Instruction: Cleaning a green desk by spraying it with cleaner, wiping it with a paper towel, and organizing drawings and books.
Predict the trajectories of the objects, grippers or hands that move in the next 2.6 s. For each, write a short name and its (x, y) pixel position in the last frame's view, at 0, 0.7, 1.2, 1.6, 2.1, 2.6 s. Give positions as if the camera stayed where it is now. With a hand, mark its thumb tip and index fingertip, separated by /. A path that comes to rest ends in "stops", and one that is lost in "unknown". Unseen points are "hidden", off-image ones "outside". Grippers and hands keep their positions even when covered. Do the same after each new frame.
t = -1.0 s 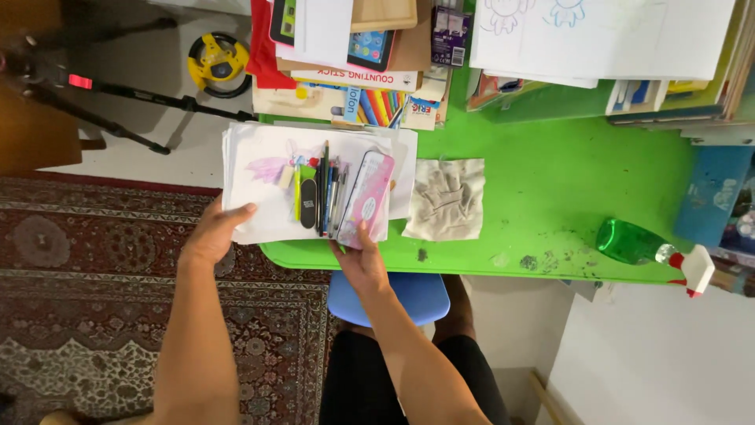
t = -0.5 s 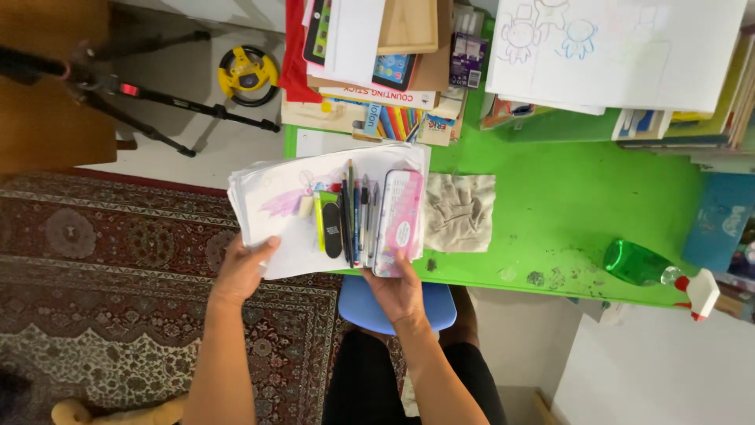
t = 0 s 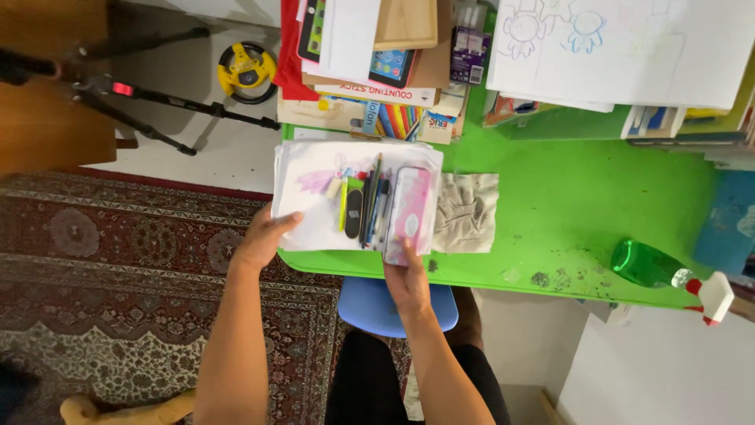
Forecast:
stack of drawings with pens and pink pencil case: (356, 197) (353, 185) stops
crumpled white paper towel: (464, 213) (464, 213) (457, 207) (543, 276) outside outside
left hand: (304, 217)/(299, 202) (305, 202)/(284, 183) (351, 273)/(338, 252) (450, 282)/(474, 288) (677, 372)/(647, 333) (581, 421)/(562, 387)
right hand: (407, 241)/(405, 224) (399, 240)/(417, 234) (473, 225)/(506, 216) (554, 291)/(536, 263) outside/(712, 361) (654, 339)/(653, 335)

